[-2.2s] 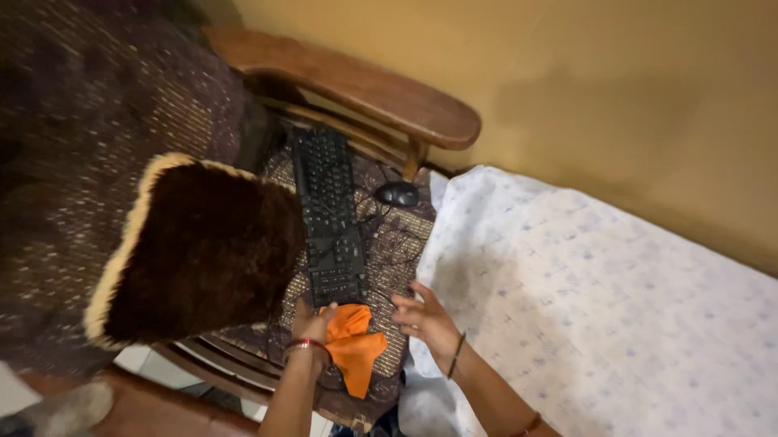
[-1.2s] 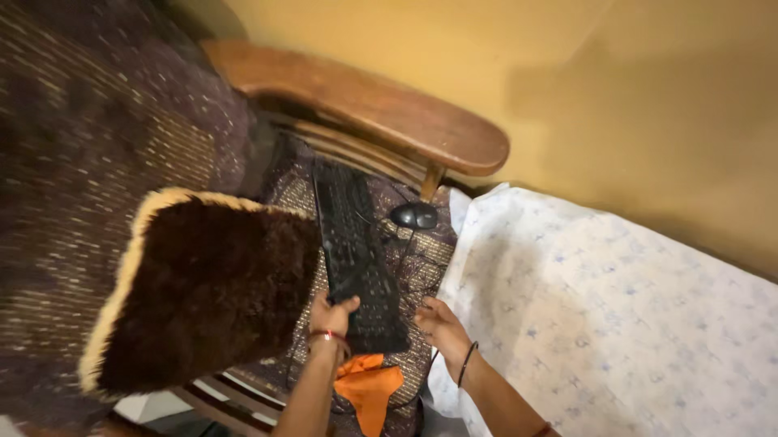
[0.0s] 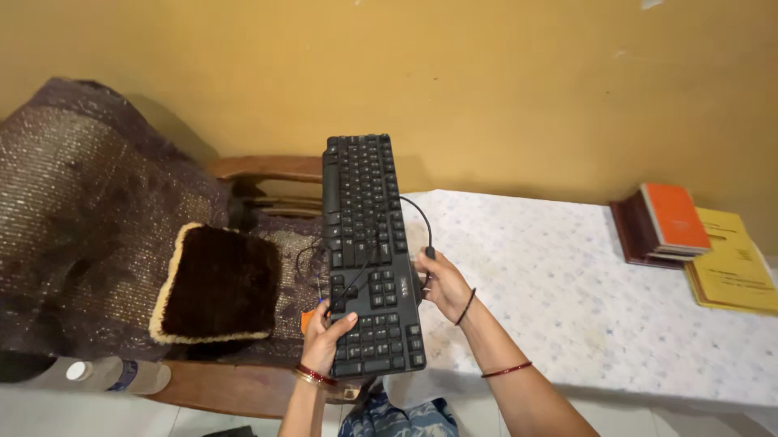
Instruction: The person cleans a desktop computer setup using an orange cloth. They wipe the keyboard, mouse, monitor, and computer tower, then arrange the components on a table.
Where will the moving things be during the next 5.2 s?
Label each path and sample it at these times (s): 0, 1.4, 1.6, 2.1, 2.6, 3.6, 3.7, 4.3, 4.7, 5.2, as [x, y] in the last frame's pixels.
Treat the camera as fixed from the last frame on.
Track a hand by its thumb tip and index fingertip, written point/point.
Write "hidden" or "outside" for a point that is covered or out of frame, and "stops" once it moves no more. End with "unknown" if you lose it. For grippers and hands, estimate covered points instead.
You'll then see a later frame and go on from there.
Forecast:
black wired keyboard: [368, 252] [441, 176] [464, 179] [420, 176] [415, 170] [512, 188] [504, 186] [447, 165] [456, 158] [538, 194]
left hand: [353, 317]/[346, 297] [254, 274]/[243, 278] [221, 250]/[206, 273] [395, 223]/[410, 206] [410, 246]/[424, 227] [241, 211]/[227, 203] [286, 182]/[271, 185] [468, 206]/[428, 192] [477, 215]/[440, 208] [299, 232]/[283, 221]
right hand: [422, 253]/[416, 253] [473, 221]/[458, 212] [487, 219]/[473, 214] [439, 215]/[446, 221] [430, 211]/[432, 208] [519, 217]/[523, 215] [507, 221]/[511, 220] [461, 228]/[465, 218] [471, 224]/[476, 218] [543, 235]/[542, 234]

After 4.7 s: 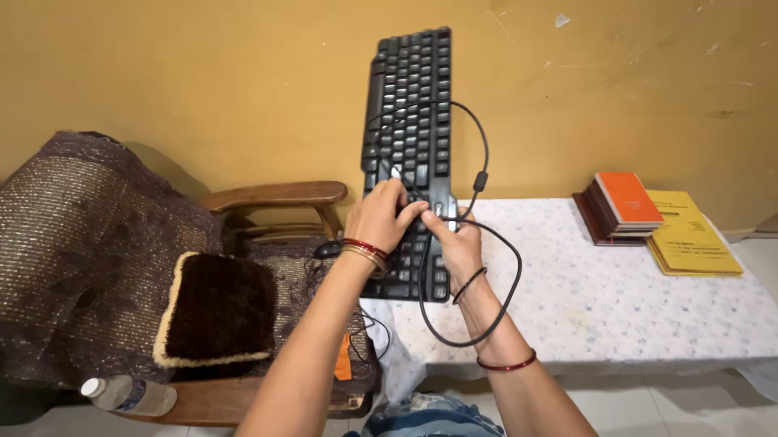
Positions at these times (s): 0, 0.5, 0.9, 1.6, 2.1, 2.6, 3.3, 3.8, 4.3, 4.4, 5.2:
black wired keyboard: [408, 164] [485, 184] [524, 196] [505, 196] [582, 215] [601, 272] [580, 313] [599, 342] [589, 330] [587, 331] [609, 330]
left hand: [426, 204]/[396, 203] [284, 246]/[269, 239] [232, 243]/[221, 245] [446, 178]/[442, 164] [514, 201]/[503, 195] [539, 238]/[529, 231] [503, 300]/[504, 288] [501, 318]/[505, 312] [518, 340]/[518, 336] [515, 339]/[516, 339] [543, 341]/[526, 334]
right hand: [426, 214]/[431, 209] [491, 217]/[492, 216] [520, 222]/[529, 220] [518, 230]/[528, 231] [610, 234]/[613, 239] [627, 279]/[634, 283] [628, 310]/[618, 307] [650, 320]/[633, 316] [646, 314]/[637, 299] [658, 304]/[656, 295] [718, 328]/[708, 314]

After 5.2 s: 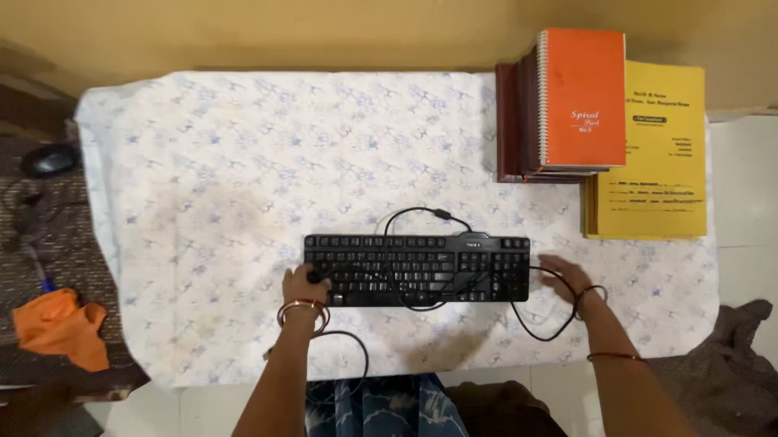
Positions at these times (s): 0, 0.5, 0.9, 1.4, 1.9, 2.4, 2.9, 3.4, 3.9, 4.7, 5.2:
black wired keyboard: [416, 269] [379, 249] stops
black wired mouse: [50, 160] [50, 160] [50, 160] [50, 160] [50, 160] [50, 160] [50, 160] [32, 164] [33, 180] outside outside
left hand: [327, 280]/[310, 266] [231, 275]/[212, 258] outside outside outside outside outside outside outside outside unknown
right hand: [538, 276]/[538, 254] [522, 229]/[519, 208] [275, 370]/[280, 327] outside outside outside [37, 231]/[38, 205] [12, 180]/outside outside outside outside

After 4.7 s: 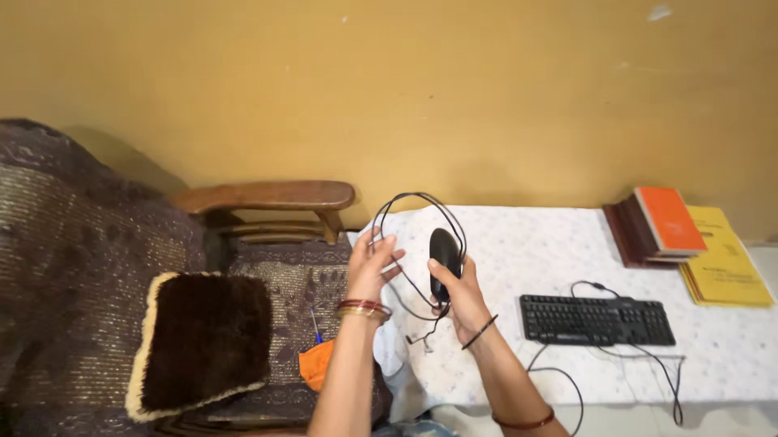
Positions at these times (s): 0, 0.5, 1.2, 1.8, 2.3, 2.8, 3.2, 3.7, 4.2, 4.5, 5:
black wired mouse: [445, 257] [521, 229] [559, 244] [490, 253] [520, 305] [527, 344] [525, 374] [540, 371] [549, 349] [533, 331] [533, 331]
left hand: [391, 237]/[379, 228] [565, 235]/[532, 208] [560, 226]/[563, 224] [490, 234]/[498, 232] [537, 290]/[509, 286] [544, 329]/[519, 321] [541, 371]/[523, 358] [555, 364]/[529, 359] [520, 367]/[499, 369] [472, 376]/[462, 369] outside
right hand: [431, 263]/[448, 255] [508, 269]/[556, 215] [704, 339]/[655, 285] [669, 309]/[665, 302] [684, 294]/[666, 277] [592, 350]/[577, 323] [576, 382]/[563, 363] [585, 366]/[580, 353] [564, 349]/[558, 332] [520, 366]/[509, 348] outside

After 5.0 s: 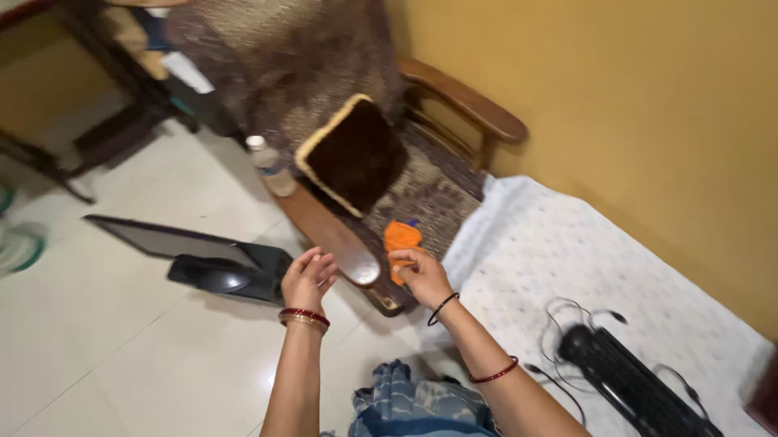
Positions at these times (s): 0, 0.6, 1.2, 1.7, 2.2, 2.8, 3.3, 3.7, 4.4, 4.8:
black monitor with round stand: [182, 249] [182, 249] [182, 249] [226, 278] [228, 282] [226, 299] [208, 279] [352, 240] [511, 232] [615, 279]
left hand: [316, 256]/[318, 250] [229, 257]/[231, 251] [175, 205]/[175, 201] [167, 246]/[180, 229] [170, 247]/[179, 239] [170, 262]/[177, 259] [141, 247]/[149, 238] [309, 217]/[322, 204] [510, 197]/[513, 199] [618, 256]/[617, 256]
right hand: [395, 269]/[390, 257] [326, 236]/[323, 219] [229, 206]/[230, 190] [238, 254]/[234, 244] [266, 262]/[261, 247] [281, 256]/[268, 252] [297, 252]/[289, 237] [442, 249]/[433, 228] [617, 286]/[615, 267] [721, 341]/[719, 322]

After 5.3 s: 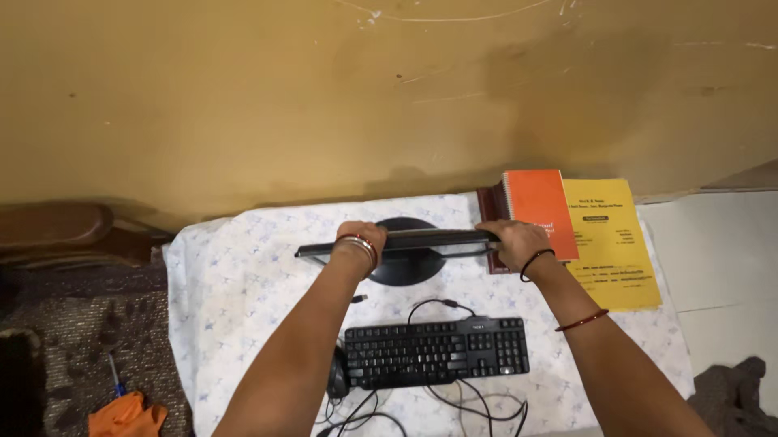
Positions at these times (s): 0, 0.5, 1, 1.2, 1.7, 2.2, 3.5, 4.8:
black monitor with round stand: [405, 245] [402, 248] [412, 231] [412, 231] [412, 231] hidden hidden hidden
left hand: [371, 250]/[375, 243] [346, 260]/[360, 230] [212, 356]/[220, 332] outside outside outside outside outside
right hand: [494, 246]/[480, 227] [485, 241]/[478, 220] [338, 331]/[330, 306] [212, 425]/[201, 392] outside outside outside outside

